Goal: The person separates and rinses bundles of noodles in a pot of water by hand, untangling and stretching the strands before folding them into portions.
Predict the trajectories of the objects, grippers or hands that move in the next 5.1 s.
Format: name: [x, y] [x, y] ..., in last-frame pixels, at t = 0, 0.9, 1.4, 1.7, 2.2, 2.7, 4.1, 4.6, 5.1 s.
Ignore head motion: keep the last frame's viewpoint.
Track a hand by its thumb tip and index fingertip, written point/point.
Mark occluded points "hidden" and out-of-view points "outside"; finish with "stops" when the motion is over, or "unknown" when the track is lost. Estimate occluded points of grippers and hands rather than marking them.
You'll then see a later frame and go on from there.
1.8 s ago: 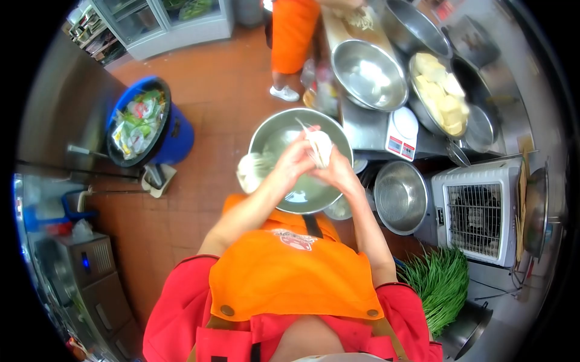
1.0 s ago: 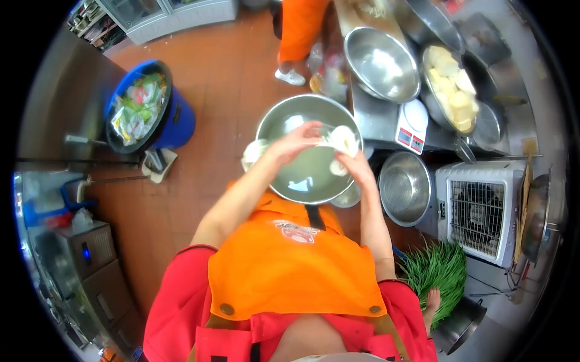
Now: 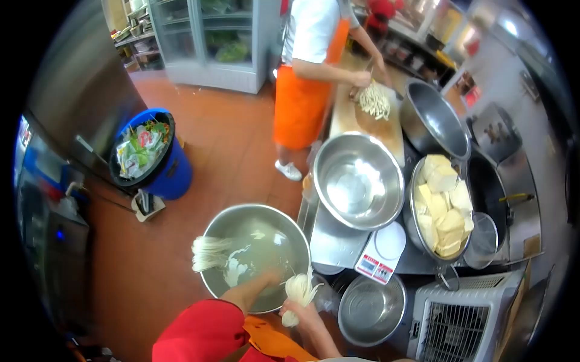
bundle of white noodles: [299, 291] [314, 280] [271, 273] [293, 263] [304, 270] [306, 255] hidden [264, 287] [310, 302]
left hand: [280, 280]/[282, 275] [260, 278]/[261, 277] [257, 270]/[262, 271] [262, 269]/[265, 269] [256, 245]/[259, 246] [263, 271]/[269, 258] unknown
right hand: [286, 303]/[287, 298] [299, 285]/[300, 279] [260, 282]/[261, 271] [279, 273]/[281, 265] [290, 281]/[294, 270] [290, 273]/[291, 263] unknown

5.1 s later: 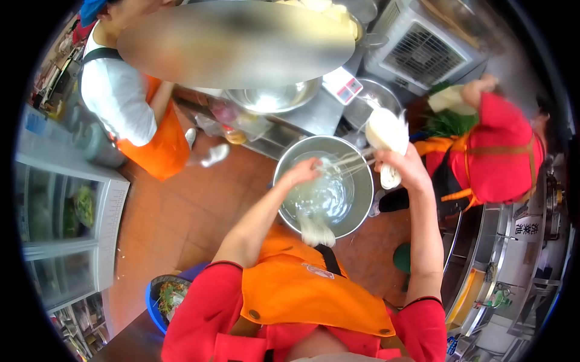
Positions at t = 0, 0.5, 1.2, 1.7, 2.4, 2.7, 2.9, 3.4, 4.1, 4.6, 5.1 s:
bundle of white noodles: [387, 135] [369, 140] [358, 177] [355, 145] [349, 157] [351, 138] [340, 136] [335, 150] [321, 161] [341, 185] [321, 180]
left hand: [321, 175]/[319, 163] [337, 182]/[338, 146] [353, 169]/[346, 173] [352, 168]/[353, 170] [341, 150]/[343, 148] [353, 139]/[351, 134] [346, 138]/[342, 137] [343, 156]/[338, 159] [325, 171]/[324, 170] [337, 180]/[333, 180] [324, 186]/[324, 186]
right hand: [380, 154]/[376, 146] [366, 158]/[360, 147] [366, 181]/[364, 176] [365, 157]/[356, 149] [357, 164]/[345, 160] [358, 143]/[347, 141] [348, 142]/[341, 135] [336, 157]/[331, 151] [336, 170]/[321, 163] [343, 173]/[333, 176] [345, 176]/[340, 176]

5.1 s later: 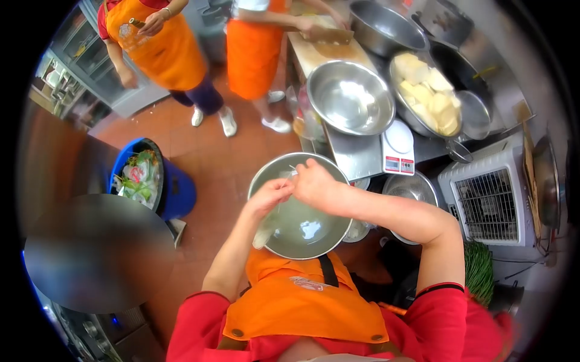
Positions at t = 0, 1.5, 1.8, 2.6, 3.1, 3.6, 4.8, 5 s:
bundle of white noodles: [294, 178] [290, 186] [293, 187] [293, 177] [322, 184] [318, 181] [335, 185] [324, 192]
left hand: [292, 187]/[293, 189] [348, 227]/[361, 190] [340, 223]/[355, 189] [323, 222]/[334, 207] [292, 206]/[290, 176] [315, 200]/[315, 197] [324, 197]/[326, 197] [326, 207]/[326, 205]
right hand: [311, 193]/[308, 190] [291, 181]/[289, 180] [292, 179]/[291, 178] [306, 183]/[302, 180] [330, 192]/[324, 176] [320, 197]/[314, 187] [337, 200]/[333, 186] [332, 203]/[330, 191]

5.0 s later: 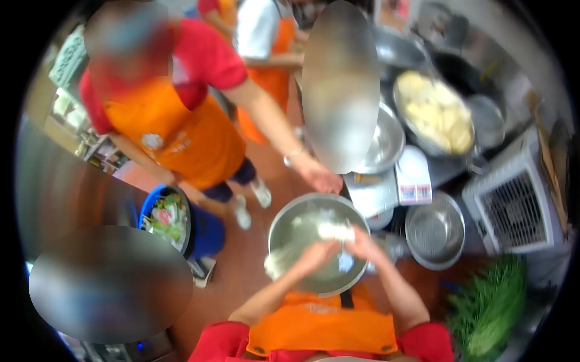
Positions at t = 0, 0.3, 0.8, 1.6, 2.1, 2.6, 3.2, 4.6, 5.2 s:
bundle of white noodles: [336, 233] [332, 241] [340, 240] [356, 251] [325, 249] [322, 258] [370, 237] [327, 244] [314, 235]
left hand: [338, 248]/[339, 246] [340, 250]/[340, 248] [362, 265]/[362, 261] [417, 299]/[421, 294] [320, 285]/[325, 280] [318, 290]/[321, 284] [331, 250]/[325, 241] [324, 258]/[322, 253] [310, 264]/[308, 261]
right hand: [345, 243]/[343, 231] [342, 251]/[343, 240] [340, 263]/[340, 253] [359, 267]/[357, 256] [336, 258]/[338, 246] [332, 264]/[332, 252] [373, 249]/[369, 241] [337, 256]/[330, 247] [311, 259]/[307, 250]

